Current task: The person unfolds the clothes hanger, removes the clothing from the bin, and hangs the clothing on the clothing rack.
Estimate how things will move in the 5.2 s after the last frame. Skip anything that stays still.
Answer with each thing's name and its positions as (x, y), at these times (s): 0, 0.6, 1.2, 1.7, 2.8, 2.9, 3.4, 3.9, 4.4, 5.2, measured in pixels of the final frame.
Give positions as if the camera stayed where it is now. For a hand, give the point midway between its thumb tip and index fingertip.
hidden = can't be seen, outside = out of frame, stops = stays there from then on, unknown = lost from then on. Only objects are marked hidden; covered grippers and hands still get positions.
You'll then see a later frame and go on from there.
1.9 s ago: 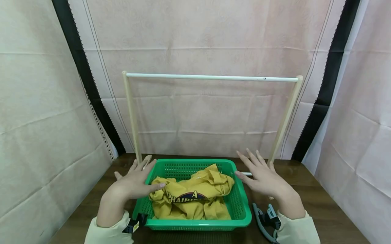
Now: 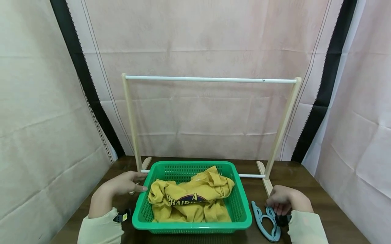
blue folding clothes hanger: (271, 236) (270, 232) (267, 214) (260, 192) (235, 183) (233, 183) (224, 186) (211, 191) (206, 195) (204, 193)
left hand: (146, 182) (146, 182) (147, 182) (147, 181) (146, 182) (146, 182) (152, 172) (198, 160) (197, 169) (197, 171)
right hand: (267, 206) (264, 199) (266, 182) (264, 164) (241, 153) (240, 152) (229, 154) (217, 160) (210, 167) (211, 171)

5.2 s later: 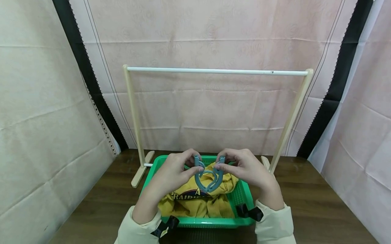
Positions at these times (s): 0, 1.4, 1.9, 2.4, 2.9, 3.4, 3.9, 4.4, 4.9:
blue folding clothes hanger: (208, 190) (207, 182) (205, 177) (206, 169) (208, 167) (207, 161) (205, 154) (206, 151) (208, 148)
left hand: (200, 167) (192, 165) (187, 161) (182, 153) (180, 160) (181, 160) (179, 154) (179, 153) (184, 155)
right hand: (215, 166) (225, 164) (229, 163) (232, 162) (234, 160) (236, 158) (235, 157) (233, 155) (235, 154)

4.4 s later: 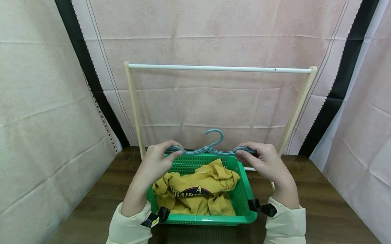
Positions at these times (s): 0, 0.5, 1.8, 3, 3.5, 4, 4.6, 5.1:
blue folding clothes hanger: (207, 149) (209, 146) (220, 156) (226, 154) (226, 154) (221, 157) (212, 163) (212, 164)
left hand: (180, 151) (185, 153) (195, 164) (180, 154) (179, 153) (184, 148) (200, 172) (203, 179)
right hand: (235, 153) (236, 152) (220, 163) (227, 161) (227, 161) (221, 164) (212, 170) (213, 170)

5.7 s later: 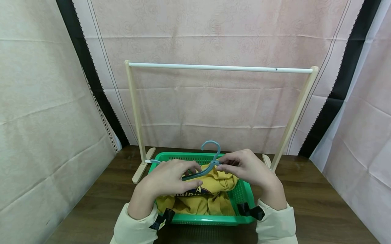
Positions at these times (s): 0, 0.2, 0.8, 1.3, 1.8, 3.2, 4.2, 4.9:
blue folding clothes hanger: (214, 163) (214, 162) (219, 157) (218, 157) (215, 158) (208, 154) stops
left hand: (201, 177) (200, 176) (196, 176) (195, 175) (192, 174) (186, 170) stops
right hand: (216, 168) (216, 168) (221, 163) (219, 163) (217, 165) (229, 163) (236, 159) (247, 158)

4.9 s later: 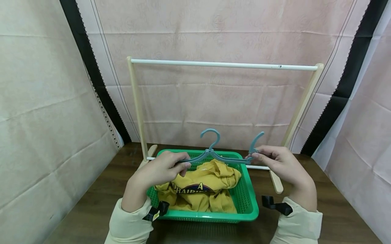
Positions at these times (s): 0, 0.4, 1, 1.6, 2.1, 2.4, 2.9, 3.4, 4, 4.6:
blue folding clothes hanger: (210, 152) (209, 151) (209, 151) (206, 148) (215, 156) (215, 155) (213, 153) (211, 151) (208, 147) (220, 157)
left hand: (186, 168) (187, 168) (187, 168) (185, 166) (191, 171) (191, 170) (189, 168) (188, 165) (188, 162) (197, 172)
right hand: (250, 156) (252, 156) (250, 156) (252, 158) (229, 155) (228, 155) (234, 155) (236, 155) (237, 154) (223, 161)

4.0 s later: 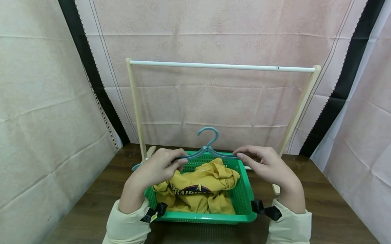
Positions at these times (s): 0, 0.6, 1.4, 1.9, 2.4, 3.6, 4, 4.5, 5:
blue folding clothes hanger: (206, 148) (218, 158) (249, 158) (249, 159) (248, 162) (247, 159) (247, 159) (244, 159) (232, 160)
left hand: (186, 163) (195, 173) (188, 170) (178, 177) (178, 178) (175, 175) (177, 170) (180, 170) (189, 170)
right hand: (235, 155) (221, 162) (246, 158) (247, 158) (245, 161) (245, 158) (246, 159) (242, 159) (231, 159)

